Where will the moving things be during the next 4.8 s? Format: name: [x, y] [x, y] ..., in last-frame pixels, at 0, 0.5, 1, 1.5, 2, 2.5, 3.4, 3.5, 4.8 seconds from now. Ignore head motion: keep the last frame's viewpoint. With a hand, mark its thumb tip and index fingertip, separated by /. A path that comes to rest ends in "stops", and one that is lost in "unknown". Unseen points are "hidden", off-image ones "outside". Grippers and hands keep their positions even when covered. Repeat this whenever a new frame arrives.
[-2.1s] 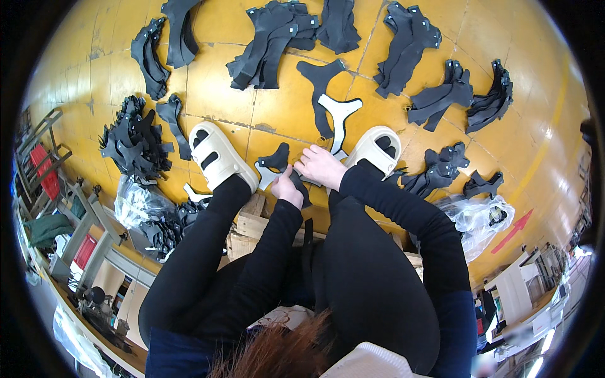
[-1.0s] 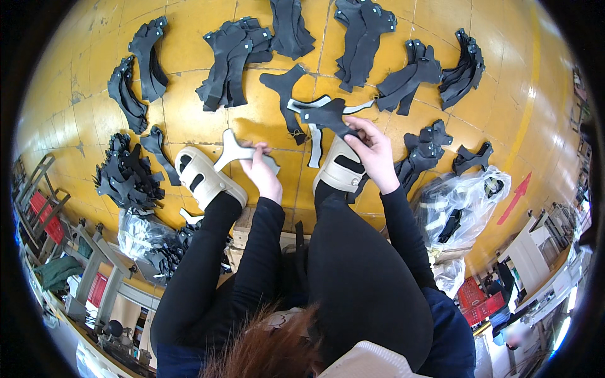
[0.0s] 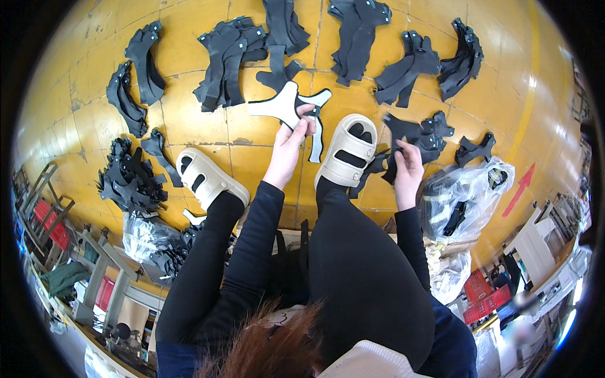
black Y-shaped fabric piece: [405, 132] [413, 145] [413, 145] [422, 101] [215, 45] stops
black Y-shaped fabric piece with white backing: [283, 105] [299, 112] [296, 108] [290, 110] hidden hidden [278, 111] [276, 110] [400, 130]
left hand: [304, 120]/[310, 107] [281, 126]/[286, 113] [293, 125]/[293, 116] [290, 127]/[289, 123] [297, 132]/[298, 125] [288, 128]/[288, 120] [273, 124]/[270, 122] [271, 124]/[268, 122] [297, 128]/[273, 94]
right hand: [397, 153]/[398, 143] [403, 169]/[405, 161] [402, 168]/[404, 160] [416, 121]/[417, 111] [250, 95]/[240, 60] [267, 115]/[260, 103] [309, 116]/[314, 109] [307, 117]/[312, 112] [399, 135]/[394, 136]

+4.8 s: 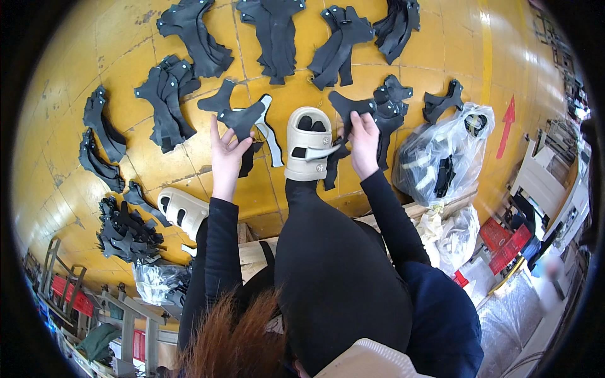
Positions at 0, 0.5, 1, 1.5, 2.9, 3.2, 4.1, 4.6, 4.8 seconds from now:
black Y-shaped fabric piece with white backing: [352, 109] [285, 97] [306, 76] [261, 44] [195, 34] [180, 36] [182, 26] stops
black Y-shaped fabric piece with white backing: [241, 119] [264, 120] [263, 119] [235, 121] [214, 110] [208, 124] [206, 129] [203, 133] [202, 133]
thin rubber band: [251, 144] [251, 144] [251, 144] [251, 144] [251, 144] [251, 144] [251, 144] [254, 141] [268, 124]
left hand: [249, 141]/[219, 116] [263, 132]/[260, 122] [273, 140]/[261, 121] [243, 134]/[243, 123] [224, 125]/[219, 117] [217, 134]/[209, 128] [214, 138]/[205, 135] stops
right hand: [352, 114]/[347, 117] [289, 122]/[290, 100] [299, 98]/[303, 89] [271, 68]/[273, 58] [212, 50]/[222, 29] [187, 58]/[190, 36] [263, 138]/[252, 134] [265, 138]/[264, 136] [289, 119]/[287, 113]

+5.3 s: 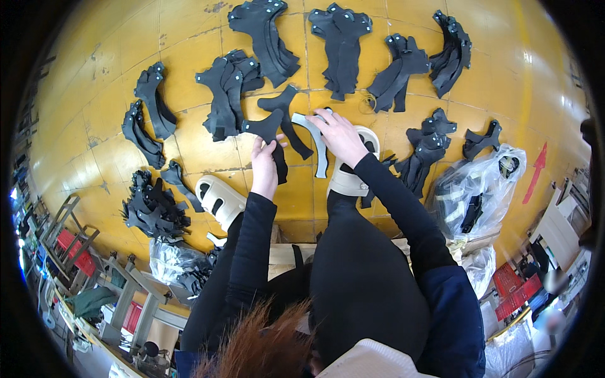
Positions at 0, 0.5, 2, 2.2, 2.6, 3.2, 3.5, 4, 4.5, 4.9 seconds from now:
black Y-shaped fabric piece with white backing: [268, 128] [277, 124] [275, 127] [289, 128] [327, 97] [315, 104] [313, 107] [290, 141] [382, 169] [428, 151]
Y-shaped fabric piece, white on one side and black on the other: [313, 127] [314, 150] [313, 128] stops
left hand: [273, 142]/[269, 130] [282, 137]/[280, 129] [275, 138]/[275, 131] [292, 139]/[293, 131] [313, 148]/[312, 139] [312, 145]/[314, 144] [311, 145]/[312, 144] [277, 134]/[279, 131] [290, 135]/[279, 129] [300, 141]/[280, 128]
right hand: [326, 133]/[314, 119] [330, 150]/[332, 146] [303, 126]/[302, 113] [300, 125]/[301, 116] [340, 97]/[341, 91] [327, 101]/[330, 94] [324, 105]/[326, 98] [294, 144]/[296, 140] [395, 160]/[392, 150] [433, 160]/[446, 153]

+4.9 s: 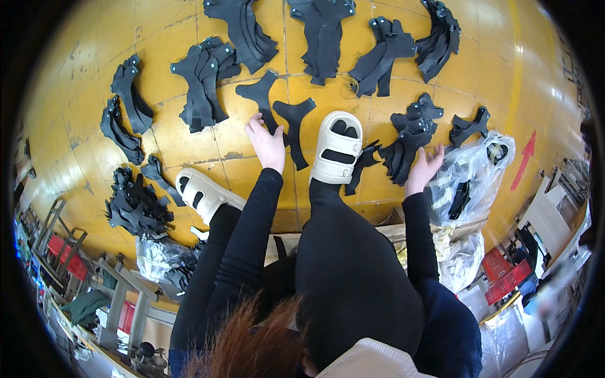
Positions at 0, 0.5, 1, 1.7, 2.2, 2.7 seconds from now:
Y-shaped fabric piece, white on one side and black on the other: [294, 113] [307, 118] [308, 122] [471, 212] [389, 193] [374, 186]
black Y-shaped fabric piece: [259, 91] [266, 118] [291, 128] [393, 156] [365, 160] [354, 152]
left hand: [279, 128]/[259, 116] [278, 145]/[277, 145] [288, 155]/[281, 147] [254, 156]/[254, 151] [194, 226]/[192, 208] [193, 296]/[188, 269]
right hand: [418, 145]/[432, 138] [301, 124]/[298, 108] [294, 127]/[297, 111] [397, 159]/[390, 149] [356, 155]/[357, 143] [354, 143]/[354, 126]

